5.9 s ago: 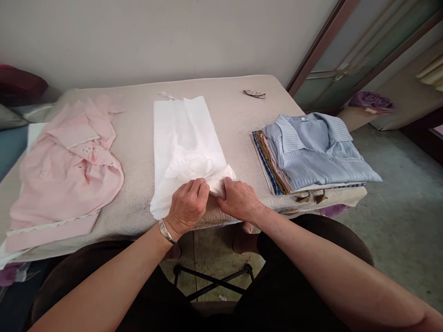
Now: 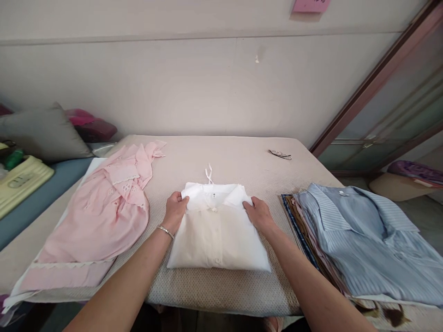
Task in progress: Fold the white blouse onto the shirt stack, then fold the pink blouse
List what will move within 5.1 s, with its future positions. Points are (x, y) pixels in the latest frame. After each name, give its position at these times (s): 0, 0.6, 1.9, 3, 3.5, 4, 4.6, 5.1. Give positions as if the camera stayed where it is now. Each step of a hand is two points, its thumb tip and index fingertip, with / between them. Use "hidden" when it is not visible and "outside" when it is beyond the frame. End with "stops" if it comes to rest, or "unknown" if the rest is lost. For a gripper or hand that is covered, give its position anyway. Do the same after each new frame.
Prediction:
left hand: (188, 196)/(185, 195) (205, 209)/(197, 197) (203, 208)/(199, 194) (185, 209)/(182, 206) (186, 204)/(184, 208) (199, 205)/(195, 197) (222, 225)/(215, 206) (224, 230)/(224, 212)
right hand: (246, 201)/(248, 206) (247, 200)/(253, 206) (219, 231)/(233, 205) (215, 247)/(221, 221) (218, 244)/(221, 220) (222, 234)/(226, 208) (228, 217)/(232, 201) (228, 185)/(227, 188)

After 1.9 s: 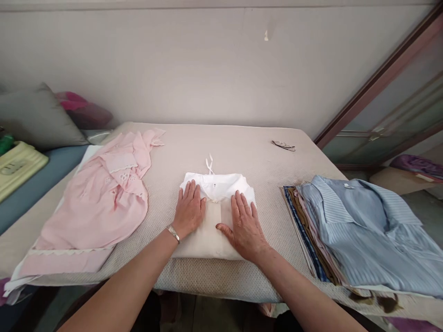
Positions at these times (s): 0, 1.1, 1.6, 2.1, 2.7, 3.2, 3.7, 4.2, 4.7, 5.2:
left hand: (203, 198)/(199, 184) (184, 199)/(181, 196) (185, 194)/(183, 197) (199, 195)/(195, 187) (222, 215)/(215, 196) (224, 220)/(224, 202) (225, 219)/(224, 203) (224, 218)/(223, 204) (222, 221)/(218, 202) (197, 231)/(192, 212)
right hand: (218, 221)/(233, 196) (214, 237)/(221, 211) (217, 234)/(221, 210) (222, 224)/(227, 198) (228, 208)/(233, 192) (229, 175)/(227, 178) (219, 168)/(222, 170) (200, 171)/(201, 165) (185, 179)/(189, 168) (222, 245)/(227, 218)

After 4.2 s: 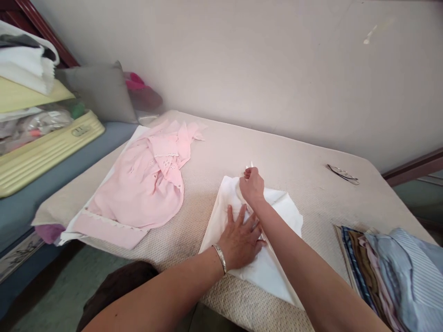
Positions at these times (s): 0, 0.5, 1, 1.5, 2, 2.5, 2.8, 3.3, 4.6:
white blouse: (255, 231) (257, 236) (257, 236) (257, 237) (257, 235) (257, 235) (256, 234) (269, 244) outside
left hand: (267, 242)/(265, 223) (264, 244)/(260, 219) (233, 245)/(228, 220) (213, 220)/(207, 214) (224, 212)/(218, 214) (221, 213)/(216, 216) (221, 213)/(216, 216) (241, 219)/(238, 206) outside/(423, 276)
right hand: (243, 178)/(244, 172) (227, 182)/(230, 171) (259, 270)/(268, 241) (305, 251)/(307, 251) (304, 222)/(305, 226) (310, 228)/(307, 222) (288, 231)/(292, 223) (314, 241)/(307, 238) outside

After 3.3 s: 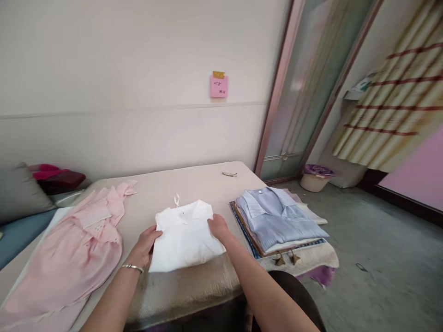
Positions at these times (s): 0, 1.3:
white blouse: (186, 236) (278, 213)
left hand: (165, 232)/(166, 226) (253, 216)/(245, 208)
right hand: (211, 220)/(211, 221) (303, 203)/(306, 203)

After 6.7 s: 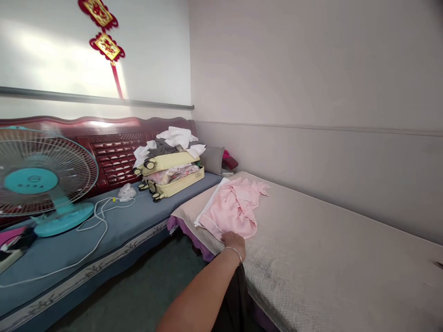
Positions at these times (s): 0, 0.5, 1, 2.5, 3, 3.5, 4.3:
pink blouse: (234, 208) (240, 207) (262, 218) (307, 241) (333, 265) (438, 324) (373, 208)
left hand: (243, 251)/(243, 242) (254, 241)/(256, 236) (284, 267)/(291, 266) (283, 243)/(286, 247) (267, 217)/(265, 216) (293, 157)/(284, 170) (294, 181)/(296, 184)

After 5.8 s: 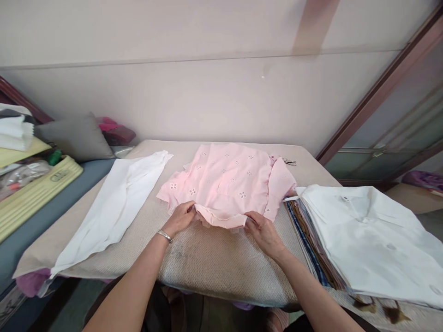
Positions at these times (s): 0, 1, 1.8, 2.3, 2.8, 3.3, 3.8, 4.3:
pink blouse: (230, 183) (226, 198) (227, 181) (226, 187) (218, 183) (203, 198) (214, 201) (215, 203)
left hand: (196, 210)/(200, 213) (184, 217)/(179, 222) (176, 201)/(184, 195) unknown
right hand: (248, 219)/(242, 218) (267, 261)/(262, 260) (170, 166)/(175, 165) (175, 155)/(179, 155) (179, 156)/(183, 157) (207, 200)/(206, 198) (265, 250)/(251, 242) (272, 237)/(265, 238)

